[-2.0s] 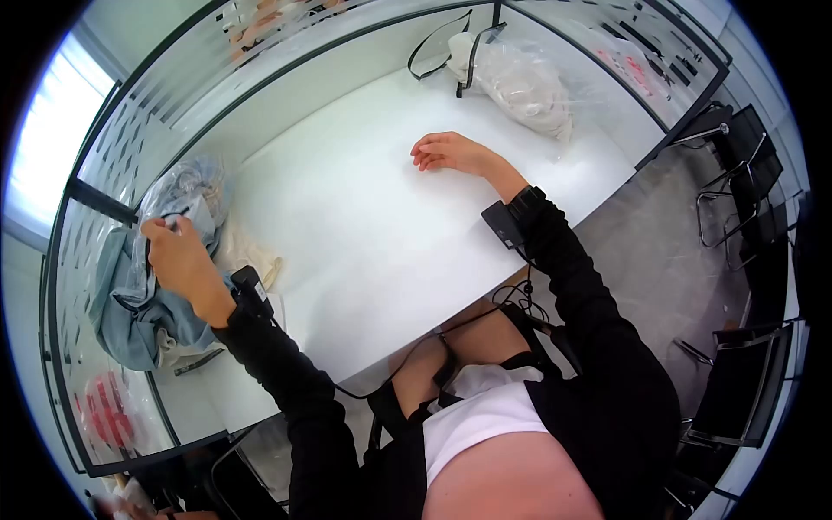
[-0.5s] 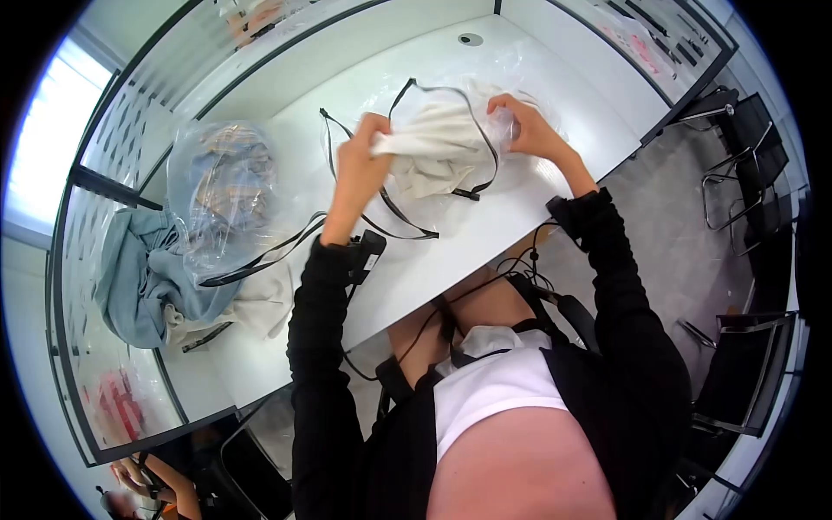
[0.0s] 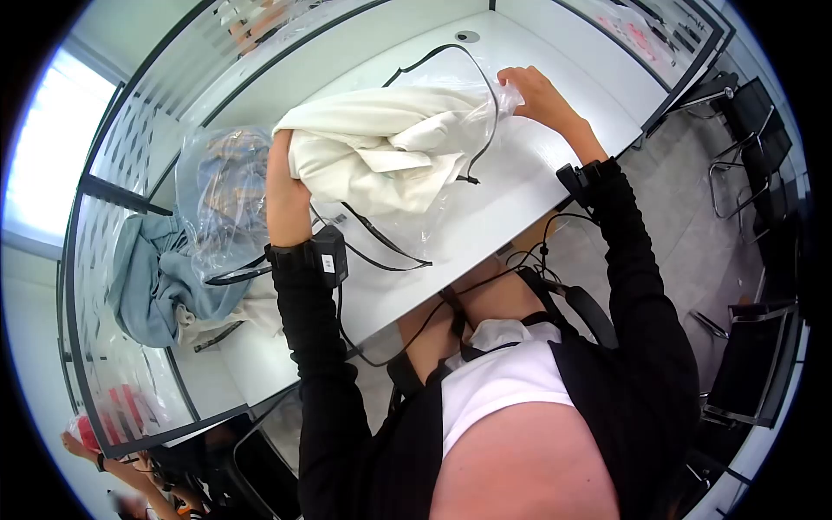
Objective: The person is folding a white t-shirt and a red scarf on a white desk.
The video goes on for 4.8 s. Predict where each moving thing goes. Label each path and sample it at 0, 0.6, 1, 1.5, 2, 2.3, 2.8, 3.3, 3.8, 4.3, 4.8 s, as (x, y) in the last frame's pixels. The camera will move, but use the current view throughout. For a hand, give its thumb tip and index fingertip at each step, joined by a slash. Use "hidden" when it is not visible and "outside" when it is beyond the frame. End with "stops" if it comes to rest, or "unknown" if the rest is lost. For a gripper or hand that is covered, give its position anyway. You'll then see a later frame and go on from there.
white printed t-shirt: (377, 146) (343, 179) (385, 190) (478, 136) (554, 117) (514, 159) (482, 165) (423, 140) (424, 186) stops
clear bag with black zipper: (468, 110) (522, 72) (507, 66) (507, 66) (507, 66) (507, 66) (507, 66) (507, 66) (507, 66) (475, 67) (94, 215)
clear bag with black zipper: (387, 237) (387, 237) (387, 237) (387, 237) (389, 204) (194, 122) hidden hidden hidden hidden hidden
left hand: (288, 119)/(308, 109) (166, 187)/(185, 157) (316, 183)/(305, 139) (451, 187)/(448, 123) (412, 195)/(413, 174) (242, 132)/(243, 115) (224, 182)/(226, 169) (256, 215)/(250, 201) (417, 220)/(408, 157) (427, 175)/(391, 113) (109, 230)/(91, 216)
right hand: (510, 107)/(501, 82) (585, 88)/(579, 67) (444, 152)/(417, 92) (435, 149)/(419, 112) (541, 127)/(536, 107) (511, 124)/(507, 111) (480, 130)/(477, 119) (432, 160)/(429, 173) (531, 80)/(533, 46) (506, 51)/(498, 45) (425, 137)/(397, 118)

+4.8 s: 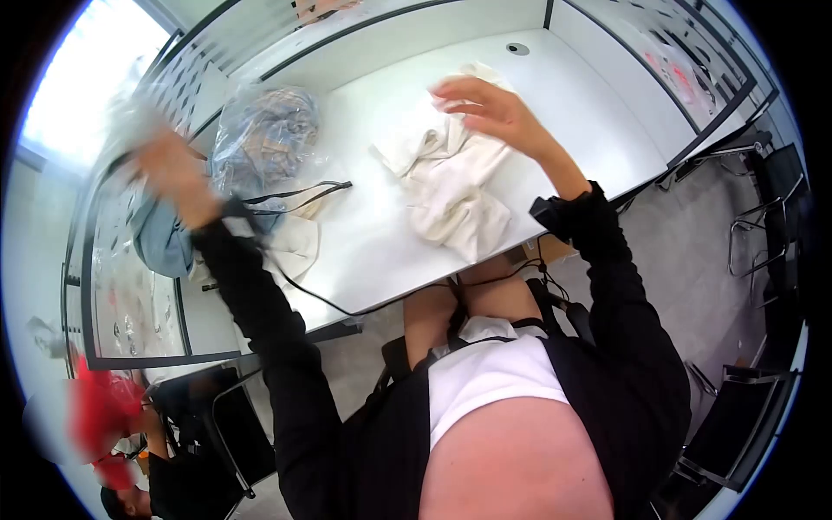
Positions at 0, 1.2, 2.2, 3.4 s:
white printed t-shirt: (449, 175) (421, 167) (411, 211) (411, 148)
left hand: (151, 154)/(137, 137) (289, 107)/(291, 91) (362, 156)/(345, 133) (405, 121)/(382, 101)
right hand: (464, 127)/(442, 106) (559, 81)/(559, 82) (401, 163)/(394, 144) (401, 12)/outside

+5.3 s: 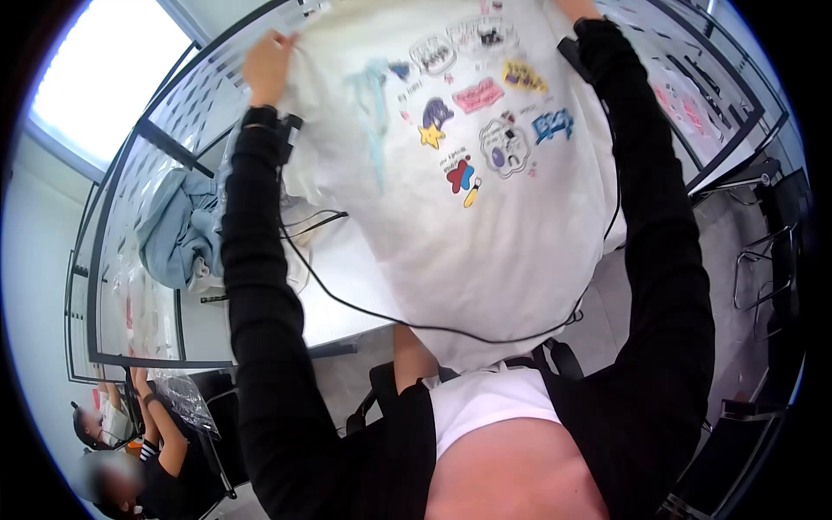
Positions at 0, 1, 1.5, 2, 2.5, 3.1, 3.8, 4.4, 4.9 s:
white printed t-shirt: (468, 175) (475, 209) (474, 218) (471, 211) (471, 210) (456, 223) stops
black garment with colorful embroidery: hidden hidden hidden hidden (358, 54) (358, 54) (494, 98) (401, 126) (308, 167)
left hand: (295, 35)/(281, 45) (393, 265)/(394, 226) (379, 262)/(379, 214) (364, 245)/(365, 186) (365, 221)/(368, 166) stops
right hand: outside (486, 207)/(472, 173) (488, 222)/(474, 185) (469, 208)/(459, 172) (452, 189)/(444, 153) (455, 175)/(447, 150) (489, 108)/(491, 94) unknown

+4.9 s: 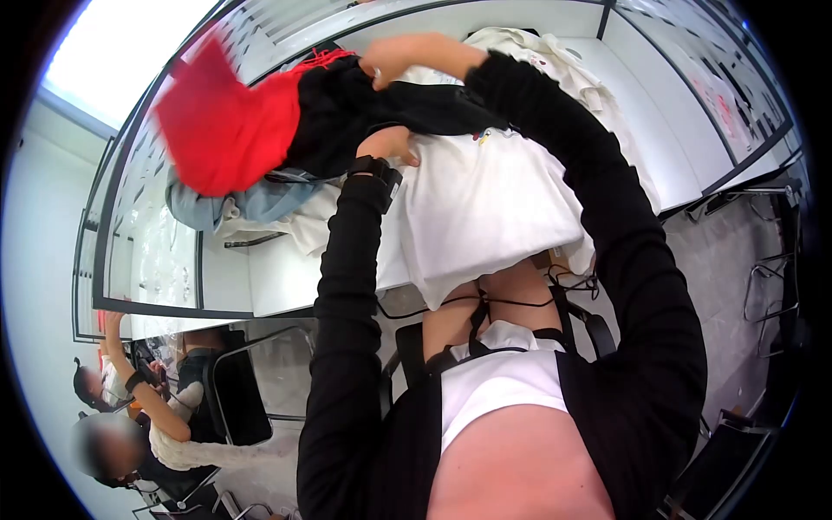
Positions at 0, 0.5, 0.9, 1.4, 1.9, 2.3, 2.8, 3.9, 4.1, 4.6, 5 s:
white printed t-shirt: (501, 188) (501, 188) (501, 188) (501, 188) (519, 155) (513, 152) (518, 146) (511, 151) (508, 149) (512, 147) (503, 157)
black garment with colorful embroidery: (358, 110) (342, 135) (332, 130) (371, 107) (292, 100) (325, 84) (302, 113) (357, 82) stops
red scarf: (227, 123) (227, 123) (257, 116) (266, 91) stops
left hand: (412, 165)/(407, 139) (409, 165)/(411, 134) (413, 164)/(411, 140) (413, 154)/(419, 116) (280, 65)/(256, 84) (338, 12)/(329, 33) (305, 57)/(296, 54) (398, 66)/(397, 72) (392, 56)/(394, 59) (427, 69)/(435, 64) (420, 115)/(423, 96)
right hand: (383, 90)/(379, 76) (337, 129)/(304, 124) (303, 120)/(285, 112) (556, 88)/(553, 82) (590, 88)/(591, 65) (623, 66)/(630, 60) (627, 37)/(633, 32) (579, 86)/(572, 77) (581, 91)/(573, 82) (560, 101)/(551, 92) (546, 105)/(539, 98)

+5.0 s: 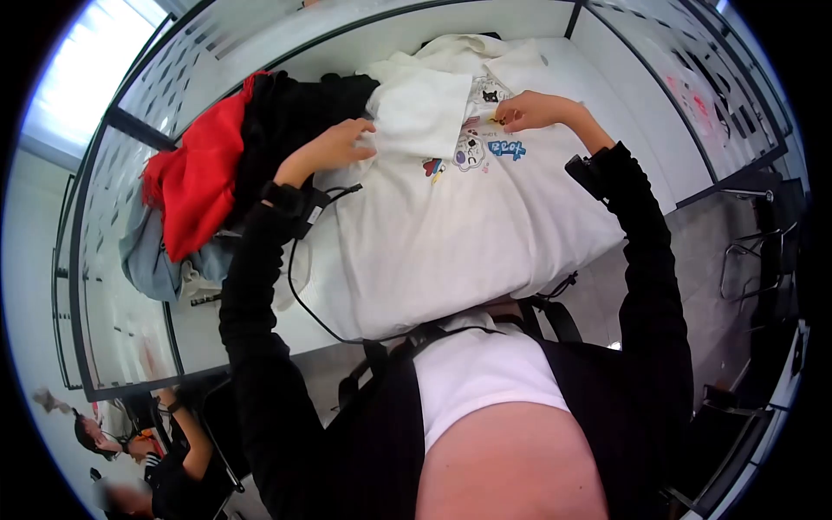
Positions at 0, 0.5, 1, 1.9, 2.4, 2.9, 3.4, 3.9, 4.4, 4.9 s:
white printed t-shirt: (462, 188) (474, 197) (487, 182) (484, 173) (498, 174) (521, 175) (500, 211) (486, 211) (479, 204) (503, 203)
left hand: (369, 153)/(371, 130) (364, 165)/(383, 140) (368, 112)/(374, 99) (378, 75)/(366, 66) unknown
right hand: (509, 128)/(500, 119) (544, 156)/(540, 147) (580, 90)/(572, 87) (529, 41)/(524, 26) unknown

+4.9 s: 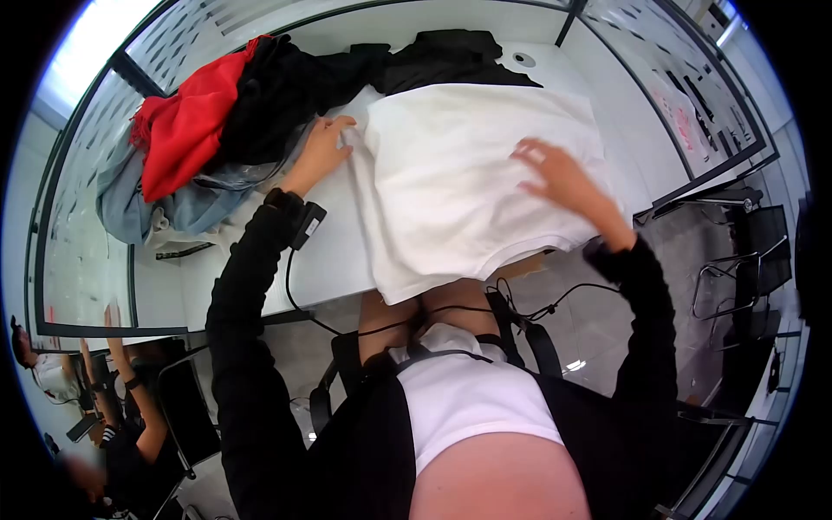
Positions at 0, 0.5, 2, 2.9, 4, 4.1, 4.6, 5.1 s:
white printed t-shirt: (481, 182) (484, 183) (437, 184) (404, 222) (404, 222) (404, 222) (401, 224) (385, 230)
left hand: (349, 146)/(350, 128) (348, 130)/(350, 120) (284, 79)/(285, 80) (463, 213)/(470, 172) (321, 231)/(301, 214) (322, 244)/(299, 223) (330, 253)/(320, 243) (305, 259)/(294, 255)
right hand: (527, 188)/(517, 157) (424, 293)/(379, 262) (359, 300)/(345, 275) (566, 272)/(585, 243) (454, 159)/(460, 146) (465, 183)/(468, 157) (480, 205)/(482, 190) (457, 189)/(470, 188)

